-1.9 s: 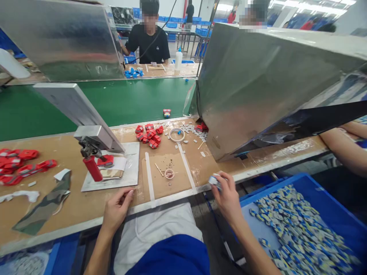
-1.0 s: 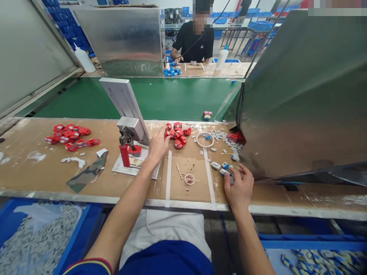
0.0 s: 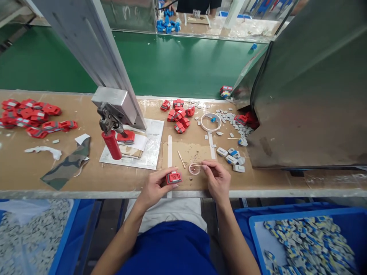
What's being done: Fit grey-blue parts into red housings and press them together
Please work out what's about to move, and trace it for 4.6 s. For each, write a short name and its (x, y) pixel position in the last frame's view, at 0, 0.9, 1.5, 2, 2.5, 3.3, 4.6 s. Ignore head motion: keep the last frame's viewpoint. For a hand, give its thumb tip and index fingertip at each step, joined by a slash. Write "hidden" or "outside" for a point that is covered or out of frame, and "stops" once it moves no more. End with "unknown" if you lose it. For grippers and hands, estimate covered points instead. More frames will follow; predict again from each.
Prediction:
red toy housing: (174, 178) (175, 179) (175, 179) (176, 179) (175, 180) (172, 179) (166, 185)
grey-blue plastic part: (222, 152) (222, 152) (222, 152) (222, 152) (222, 152) (222, 152) (177, 183)
thin wooden glue stick: (197, 165) (200, 167) (184, 176) (182, 174) (185, 179) (198, 169) (198, 169)
left hand: (177, 185)/(177, 170) (178, 185)/(179, 174) (180, 186)/(180, 173) (179, 185)/(180, 172) (177, 186)/(180, 173) (173, 182)/(176, 169) (168, 193)/(172, 177)
right hand: (204, 165)/(202, 166) (209, 163)/(206, 165) (191, 174)/(187, 174) (187, 174)/(184, 176) (191, 177)/(189, 181) (206, 166)/(207, 157) (175, 192)/(174, 184)

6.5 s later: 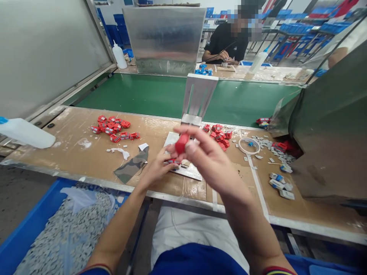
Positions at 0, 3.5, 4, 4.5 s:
red toy housing: (174, 159) hidden (186, 148) (183, 147)
red-handled press lever: (182, 143) (182, 154) (179, 150) (181, 155)
right hand: (181, 143)/(172, 131) (171, 167)/(171, 170) (173, 163)/(169, 162) (169, 173)/(164, 171)

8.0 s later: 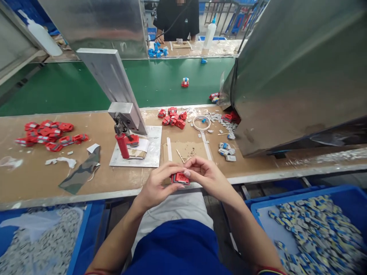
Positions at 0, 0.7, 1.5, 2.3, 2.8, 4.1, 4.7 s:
red toy housing: (180, 178) (172, 174) (177, 176) (177, 175) (177, 175) (174, 175) (173, 175)
thin wooden glue stick: hidden (196, 161) (197, 161) (186, 173) (183, 173) (194, 162) (197, 164)
left hand: (185, 187)/(189, 171) (179, 179)/(177, 168) (180, 181)/(180, 171) (180, 181)/(180, 171) (179, 181)/(180, 171) (177, 178)/(178, 170) (173, 178)/(174, 166)
right hand: (184, 171)/(185, 171) (197, 160)/(195, 159) (201, 160)/(196, 162) (189, 171)/(185, 171) (186, 170)/(182, 172) (198, 162)/(195, 159) (219, 156)/(222, 154)

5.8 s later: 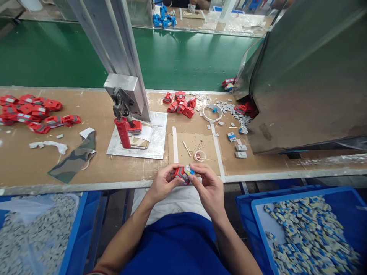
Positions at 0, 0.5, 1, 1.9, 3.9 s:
red toy housing: (181, 173) (180, 177) (167, 185) (132, 200) hidden
grey-blue plastic part: (190, 171) (184, 170) (166, 178) (104, 217) hidden
red-handled press lever: (123, 133) (123, 133) (123, 133) (123, 133) (51, 14)
left hand: (186, 180)/(185, 168) (181, 183)/(185, 162) (165, 192)/(170, 172) (119, 233)/(141, 185) unknown
right hand: (190, 175)/(189, 169) (179, 187)/(187, 163) (167, 189)/(170, 172) (125, 202)/(122, 178) (19, 30)/(16, 16)

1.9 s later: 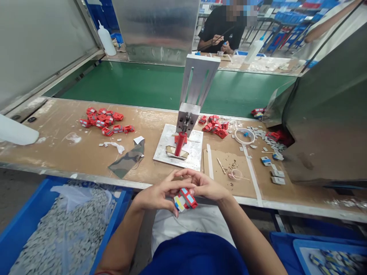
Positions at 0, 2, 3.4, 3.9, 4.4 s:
red toy housing: (179, 139) hidden hidden (213, 92) (213, 92)
red toy housing: (189, 199) hidden hidden hidden (181, 139)
red-handled press lever: (180, 144) (196, 79) (175, 146) (175, 145) (174, 140)
right hand: (190, 197)/(176, 178) (192, 88)/(189, 82) (164, 158)/(163, 156) (166, 158)/(164, 157) (170, 154)/(164, 153)

